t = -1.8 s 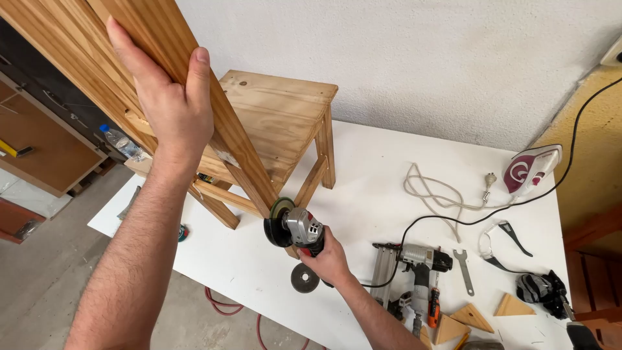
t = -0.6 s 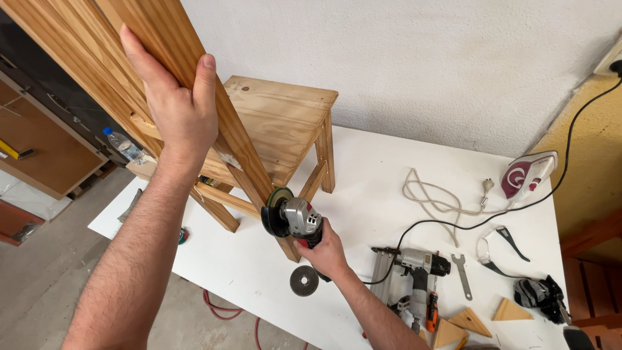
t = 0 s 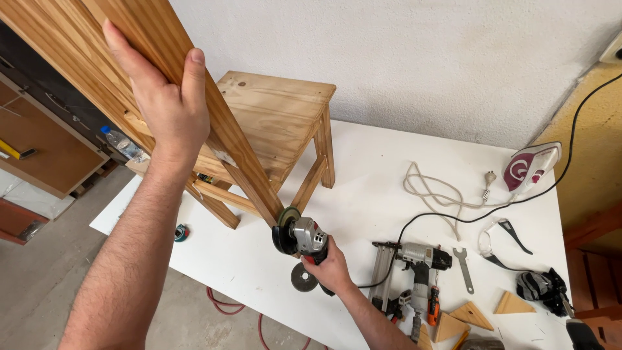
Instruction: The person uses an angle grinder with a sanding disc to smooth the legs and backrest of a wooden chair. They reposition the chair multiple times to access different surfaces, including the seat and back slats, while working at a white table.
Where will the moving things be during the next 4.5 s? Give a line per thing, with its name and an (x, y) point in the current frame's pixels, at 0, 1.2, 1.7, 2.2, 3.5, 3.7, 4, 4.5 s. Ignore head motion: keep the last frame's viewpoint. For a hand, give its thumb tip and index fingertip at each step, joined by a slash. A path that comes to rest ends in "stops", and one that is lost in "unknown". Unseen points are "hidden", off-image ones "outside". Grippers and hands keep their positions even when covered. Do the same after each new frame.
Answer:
angle grinder: (308, 240) (301, 224) (304, 229) (304, 232) (296, 224) (305, 240) (297, 221) (298, 223)
right hand: (303, 258)/(316, 243) (294, 245)/(310, 227) (297, 249)/(311, 234) (297, 252)/(310, 237) (284, 243)/(303, 225) (295, 258)/(309, 241) (288, 241)/(304, 221) (284, 241)/(303, 222)

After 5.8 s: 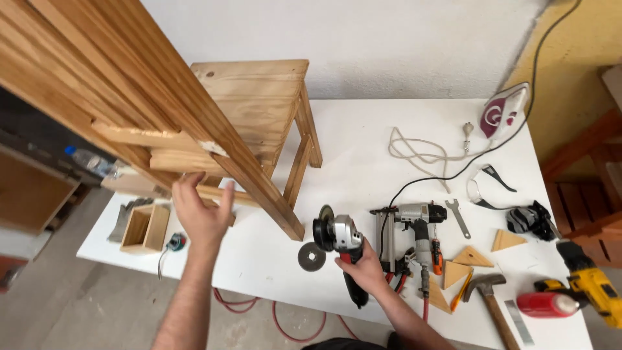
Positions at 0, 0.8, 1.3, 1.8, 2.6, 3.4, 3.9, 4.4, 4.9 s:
wooden chair: (214, 131) (212, 131) (182, 132) (168, 127) (149, 122) (141, 119) stops
angle grinder: (346, 241) (334, 251) (297, 234) (278, 226) (259, 213) (264, 217) (252, 207) (243, 204) (237, 199)
left hand: (229, 182)/(202, 175) (192, 129)/(180, 124) (132, 122)/(136, 131) (112, 115)/(121, 125) (83, 105)/(96, 117) (71, 102)/(83, 112) stops
right hand: (336, 259)/(347, 238) (329, 271)/(339, 249) (298, 252)/(306, 233) (279, 244)/(289, 228) (264, 232)/(275, 217) (267, 236)/(278, 220) (256, 227)/(269, 211) (247, 224)/(260, 207) (242, 220)/(254, 202)

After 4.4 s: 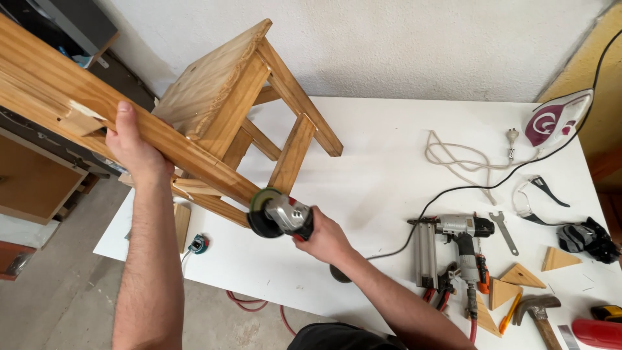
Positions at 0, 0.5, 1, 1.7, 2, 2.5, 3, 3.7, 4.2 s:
angle grinder: (290, 217) (286, 212) (293, 218) (285, 221) (289, 227) (275, 206) (283, 224) (311, 238) (303, 227)
right hand: (295, 239)/(308, 220) (291, 235)/(303, 216) (300, 240)/(310, 220) (289, 246)/(301, 222) (292, 253)/(305, 228) (280, 232)/(292, 209) (288, 246)/(299, 223) (315, 258)/(325, 239) (308, 249)/(319, 232)

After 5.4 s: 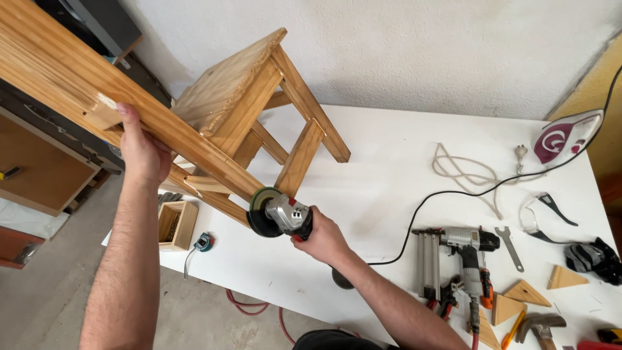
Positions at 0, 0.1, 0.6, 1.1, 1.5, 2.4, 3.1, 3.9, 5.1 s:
wooden chair: (204, 129) (202, 129) (206, 130) (205, 129) (205, 129) (237, 127) (209, 148) (192, 145) (191, 144)
angle grinder: (290, 216) (276, 199) (315, 233) (319, 244) (315, 236) (398, 268) (392, 252) (341, 181) (337, 175)
left hand: (117, 107)/(153, 113) (115, 104)/(152, 111) (118, 108)/(147, 100) (115, 110)/(146, 102) (114, 108)/(145, 98) (207, 111)/(200, 102) (103, 120)/(138, 127) (81, 106)/(123, 120) (72, 103)/(126, 123)
right hand: (289, 240)/(302, 217) (276, 225)/(293, 201) (320, 253)/(328, 234) (324, 264)/(332, 248) (321, 256)/(330, 239) (388, 288)/(405, 269) (385, 273)/(400, 257) (342, 200)/(354, 187) (336, 196)/(349, 181)

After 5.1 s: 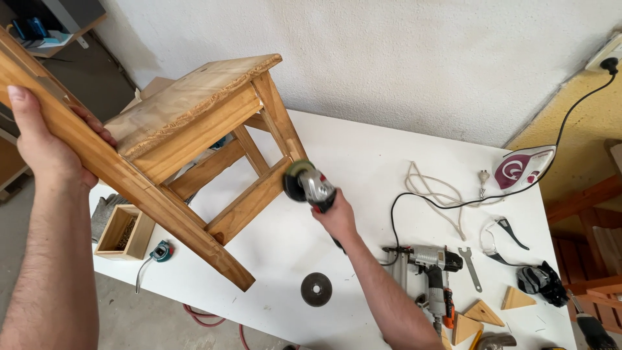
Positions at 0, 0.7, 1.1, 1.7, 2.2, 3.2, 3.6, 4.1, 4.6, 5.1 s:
wooden chair: (160, 149) (159, 148) (159, 148) (157, 149) (156, 148) (160, 147) (158, 142) (151, 140) (151, 139) (147, 137)
angle grinder: (316, 189) (301, 161) (300, 149) (294, 133) (299, 120) (297, 113) (329, 202) (322, 203) (322, 208) (329, 206)
left hand: (11, 90)/(82, 118) (14, 90)/(82, 116) (16, 91)/(84, 118) (17, 89)/(85, 117) (21, 91)/(87, 119) (13, 95)/(82, 122) (10, 87)/(78, 113) (10, 87)/(68, 112) (25, 100)/(73, 110) (34, 103)/(67, 108)
right hand: (313, 210)/(327, 196) (300, 184)/(315, 167) (298, 173)/(312, 157) (291, 157)/(308, 143) (300, 150)/(310, 128) (292, 142)/(307, 124) (327, 222)/(338, 206) (320, 223)/(331, 210) (323, 226)/(333, 213) (326, 226)/(337, 214)

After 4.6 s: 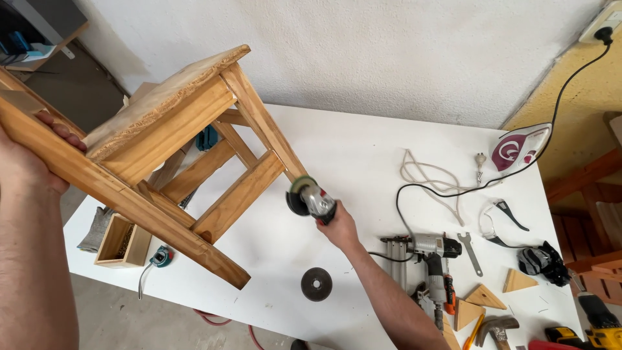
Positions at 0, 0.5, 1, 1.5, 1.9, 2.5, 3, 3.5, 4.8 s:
wooden chair: (133, 146) (130, 144) (129, 144) (110, 166) (128, 147) (168, 127) (223, 125) (167, 147) hidden
angle grinder: (317, 202) (324, 200) (331, 235) (265, 250) (303, 254) (428, 301) (457, 329) (391, 282) (327, 184)
left hand: outside/(48, 122) (10, 118)/(44, 121) outside/(43, 111) outside/(57, 137) (39, 114)/(61, 120) (188, 116)/(180, 122) (268, 122)/(256, 133) (60, 119)/(85, 122) unknown
right hand: (318, 221)/(328, 207) (322, 220)/(332, 208) (325, 259)/(340, 244) (268, 275)/(279, 247) (295, 281)/(314, 262) (402, 321)/(432, 310) outside/(459, 338) (382, 310)/(401, 290) (323, 204)/(335, 193)

